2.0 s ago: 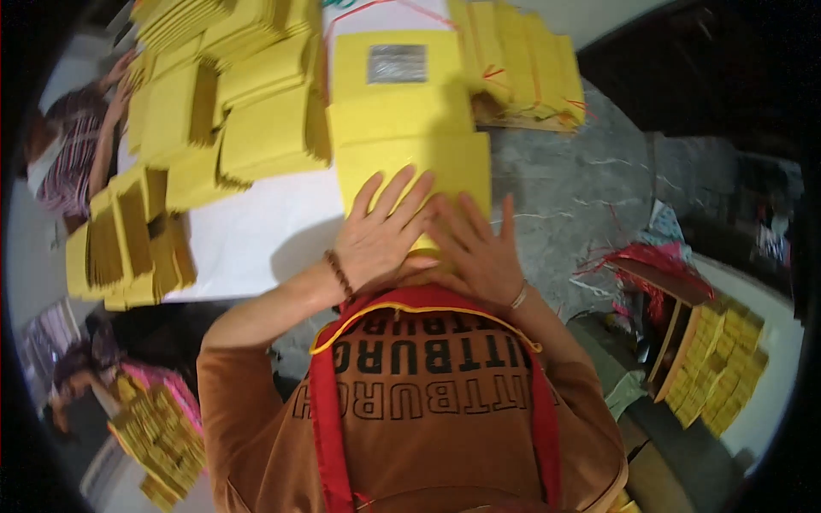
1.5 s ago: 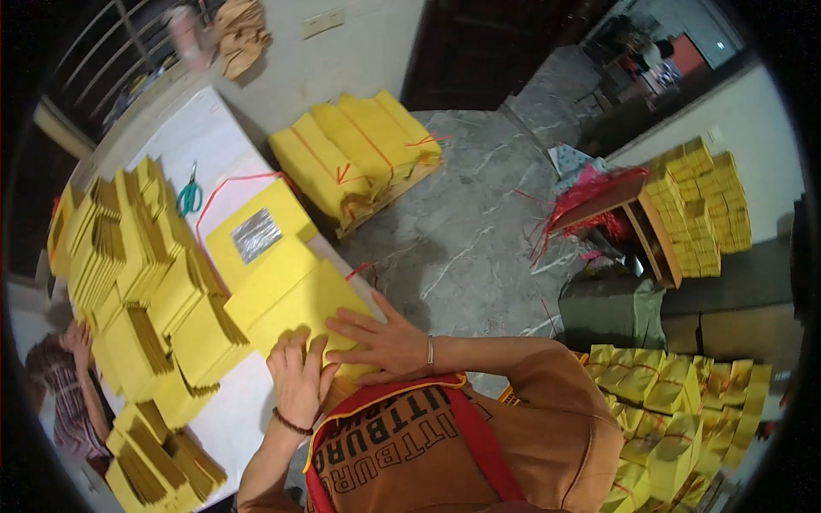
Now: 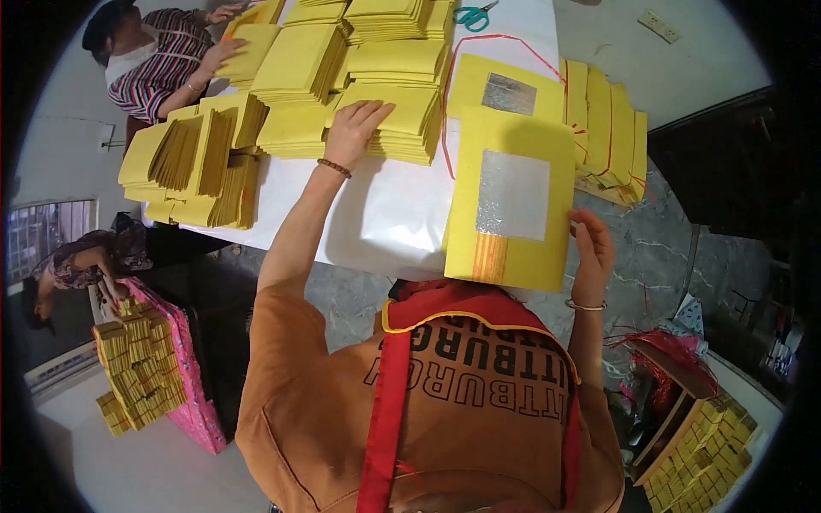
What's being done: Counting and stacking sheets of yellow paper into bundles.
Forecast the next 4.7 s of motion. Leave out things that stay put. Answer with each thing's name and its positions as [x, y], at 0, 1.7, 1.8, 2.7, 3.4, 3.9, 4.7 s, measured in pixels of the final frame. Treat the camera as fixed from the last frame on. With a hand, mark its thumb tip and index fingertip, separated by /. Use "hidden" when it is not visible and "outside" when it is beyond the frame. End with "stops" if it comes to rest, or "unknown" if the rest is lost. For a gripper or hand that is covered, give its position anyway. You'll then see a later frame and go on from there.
bundle of yellow paper sheets: hidden hidden hidden [519, 222] [516, 216] [515, 209] [510, 249]
stack of yellow paper with silver foil squares: [512, 199] [504, 186] [504, 184] [507, 266] stops
left hand: [369, 124]/[389, 103] [444, 199]/[461, 201] [441, 197]/[461, 205] [477, 269]/[478, 258] [473, 247]/[472, 246] [475, 247]/[475, 245] [464, 257]/[475, 240]
right hand: [581, 227]/[577, 211] [527, 237]/[535, 213] [528, 236]/[536, 212] [571, 256]/[546, 251] [581, 255]/[544, 245] [546, 254]/[542, 241] [536, 279]/[534, 265]

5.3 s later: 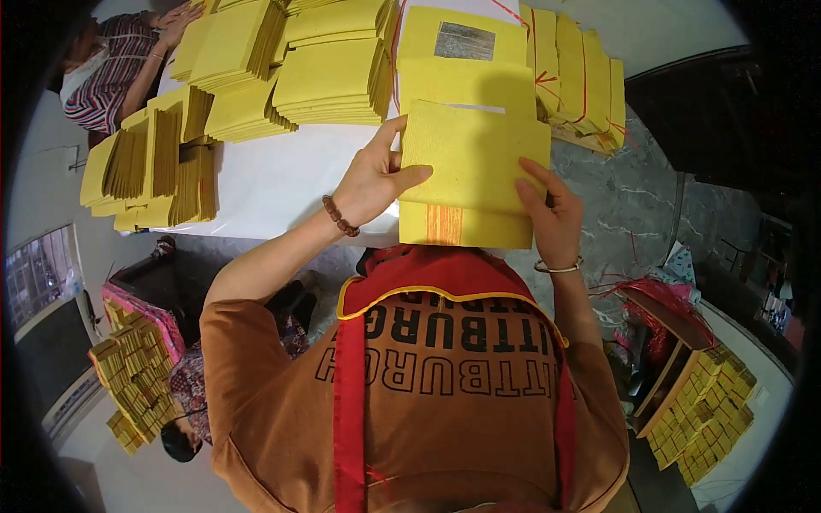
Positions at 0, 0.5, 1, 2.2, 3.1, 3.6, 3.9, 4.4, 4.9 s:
bundle of yellow paper sheets: [475, 158] [475, 157] [471, 160] [330, 167] [343, 177] stops
left hand: [427, 171]/[415, 123] [427, 156]/[412, 90] [474, 242]/[496, 179] [333, 183]/[335, 157] [434, 239]/[449, 208] [455, 230]/[452, 221] [448, 214]/[442, 213] [423, 193]/[457, 173] [434, 194]/[429, 183]
right hand: [520, 185]/[520, 166] [520, 177]/[523, 160] [513, 196]/[534, 162] [560, 200]/[543, 167] [522, 221]/[521, 203] [564, 198]/[530, 196] [575, 197]/[530, 191] [538, 208]/[535, 183] [526, 226]/[532, 201]

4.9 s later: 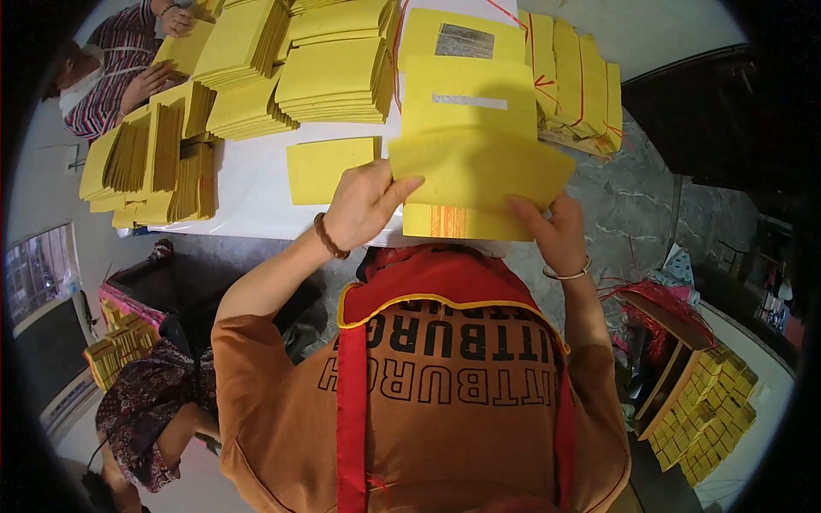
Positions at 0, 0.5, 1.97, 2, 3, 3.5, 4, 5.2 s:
bundle of yellow paper sheets: [477, 171] [470, 154] [473, 160] [470, 158] [341, 170] [328, 168] stops
left hand: [415, 181]/[412, 173] [426, 161]/[433, 156] [477, 196]/[494, 159] [478, 195]/[494, 157] [342, 202]/[348, 171] [384, 184]/[384, 154] [429, 228]/[445, 201] [437, 195]/[438, 197]
right hand: [508, 213]/[514, 189] [516, 181]/[523, 149] [509, 221]/[511, 182] [514, 219]/[515, 180] [547, 192]/[537, 171] [522, 185]/[516, 176] [529, 181]/[519, 180] [550, 177]/[522, 175]

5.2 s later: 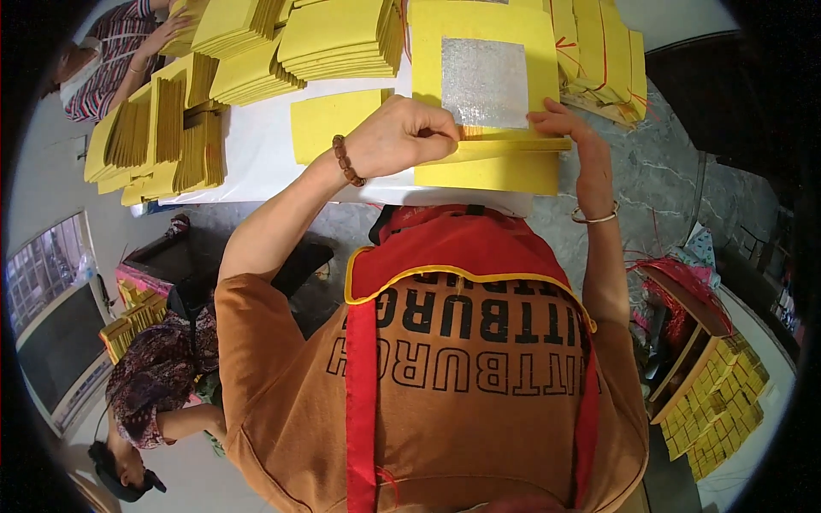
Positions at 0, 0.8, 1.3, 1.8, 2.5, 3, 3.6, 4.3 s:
bundle of yellow paper sheets: [486, 90] [486, 85] [488, 122] [487, 98] [485, 98] [479, 95] [483, 100] [343, 126]
left hand: [450, 146]/[451, 147] [450, 156]/[450, 147] [420, 154]/[451, 138] [434, 106]/[439, 102] [420, 91]/[404, 56] [489, 176]/[502, 106] [504, 137]/[523, 97] [349, 155]/[364, 121]
right hand: [574, 128]/[543, 126] [536, 148]/[534, 124] [537, 155]/[539, 133] [536, 127]/[537, 98] [532, 124]/[535, 96] [532, 136]/[542, 102] [568, 151]/[561, 105] [613, 123]/[586, 94]

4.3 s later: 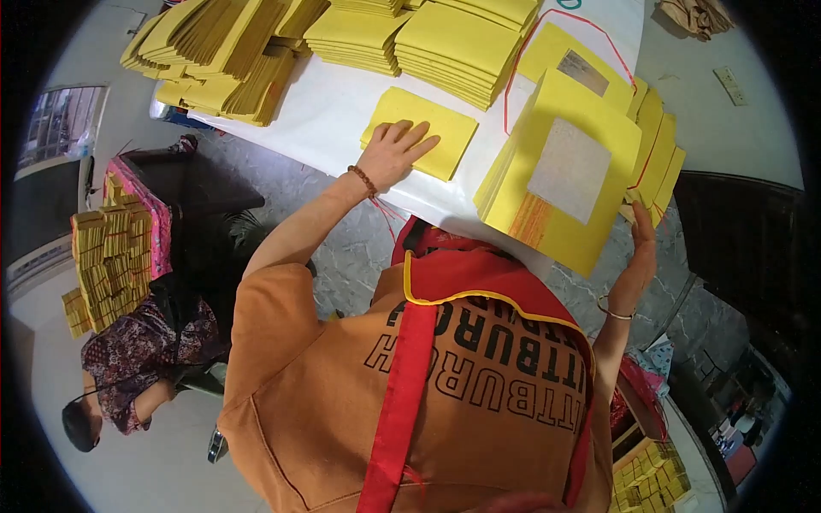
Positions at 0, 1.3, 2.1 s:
bundle of yellow paper sheets: [421, 132] [447, 133] [447, 133]
left hand: [406, 159]/[438, 136] [525, 210]/[525, 208] [525, 206]/[521, 206]
right hand: [651, 241]/[638, 207] [609, 222]/[585, 219] [592, 235]/[586, 216]

